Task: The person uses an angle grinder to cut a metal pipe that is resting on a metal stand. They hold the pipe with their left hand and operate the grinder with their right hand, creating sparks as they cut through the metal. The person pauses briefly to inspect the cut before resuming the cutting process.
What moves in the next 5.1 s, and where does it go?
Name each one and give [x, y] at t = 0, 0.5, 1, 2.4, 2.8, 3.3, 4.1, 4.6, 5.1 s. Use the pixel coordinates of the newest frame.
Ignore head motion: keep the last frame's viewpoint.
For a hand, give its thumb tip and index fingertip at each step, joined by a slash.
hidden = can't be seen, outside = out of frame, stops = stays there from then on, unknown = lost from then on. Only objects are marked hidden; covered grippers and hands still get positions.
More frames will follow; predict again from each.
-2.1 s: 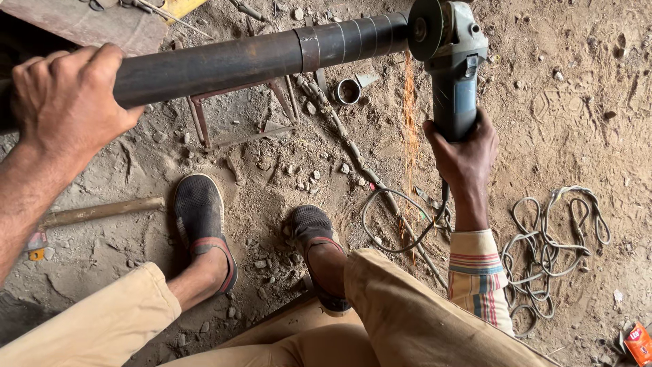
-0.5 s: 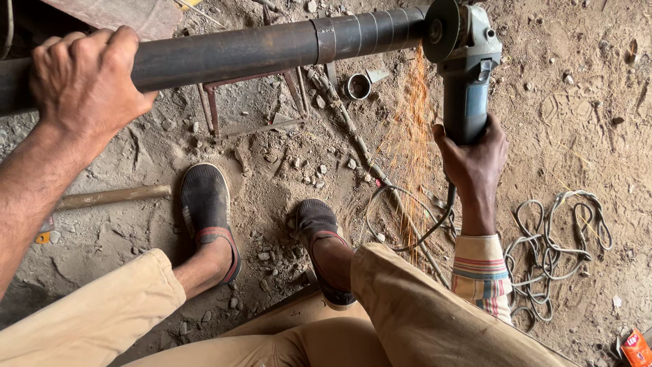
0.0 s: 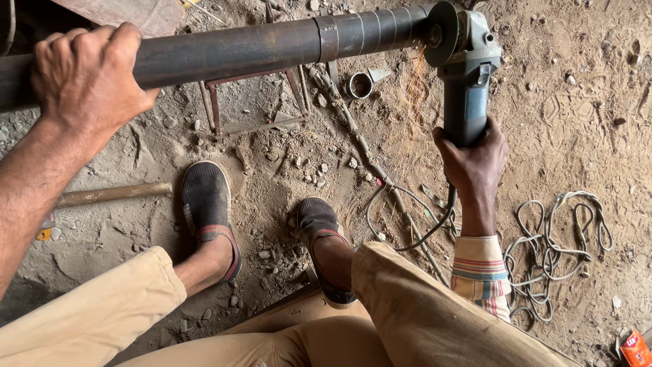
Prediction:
angle grinder: [465, 71] [461, 74] [460, 69] [465, 80] [463, 71] [459, 66] [458, 57] [476, 72] [460, 68]
long dark metal pipe: [218, 55] [218, 56] [218, 56] [232, 57] [225, 55] stops
left hand: [148, 80]/[122, 51] [149, 91]/[122, 58] [148, 98]/[122, 53] [146, 117]/[144, 96] [136, 106]/[122, 60] [133, 98]/[110, 59] [139, 99]/[118, 52] [134, 108]/[120, 65] [133, 97]/[105, 54]
right hand: [439, 134]/[468, 124] [437, 137]/[465, 125] [437, 135]/[464, 124] [434, 139]/[459, 131] [434, 131]/[459, 123] [433, 125]/[459, 118] [433, 120]/[460, 112] [440, 129]/[461, 122] [432, 127]/[457, 118]

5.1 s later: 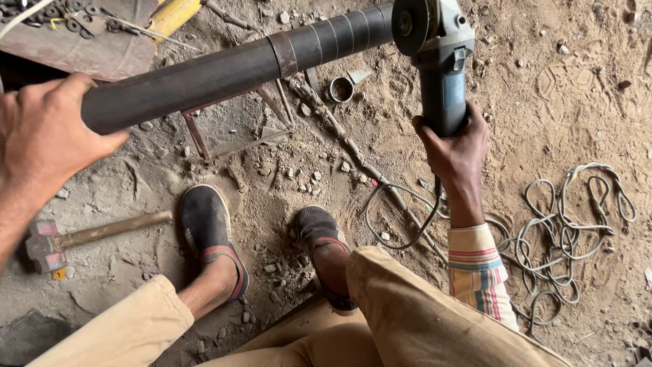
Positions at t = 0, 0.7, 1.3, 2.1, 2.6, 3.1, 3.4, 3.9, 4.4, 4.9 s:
angle grinder: [438, 58] [432, 56] [433, 58] [433, 61] [434, 66] [433, 71] [432, 69] [433, 69] [433, 67] [435, 64]
left hand: [121, 131]/[89, 93] [122, 123]/[82, 99] [118, 119]/[81, 102] [118, 117]/[82, 105] [118, 118]/[83, 105] [123, 119]/[84, 103] [124, 123]/[89, 95] [122, 126]/[91, 96] [125, 133]/[97, 86] [122, 135]/[95, 87]
right hand: [418, 121]/[443, 109] [414, 120]/[443, 110] [415, 121]/[442, 107] [416, 125]/[443, 111] [415, 130]/[442, 114] [414, 135]/[441, 119] [415, 134]/[442, 119] [416, 133]/[442, 119] stops

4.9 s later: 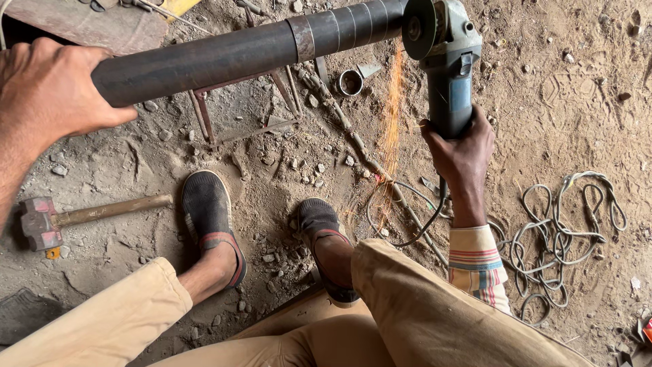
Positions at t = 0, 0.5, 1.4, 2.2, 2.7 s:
angle grinder: [447, 61] [448, 59] [465, 85] [469, 90] [447, 111]
short metal pipe offcut: hidden hidden [408, 3] [390, 77] [390, 77]
left hand: [126, 114]/[101, 63] [131, 114]/[102, 64] [125, 111]/[99, 64] [105, 86]/[86, 75] [113, 99]/[92, 74]
right hand: [426, 126]/[452, 114] [426, 124]/[454, 110] [431, 141]/[451, 132] [431, 146]/[450, 138] [419, 161]/[438, 156]

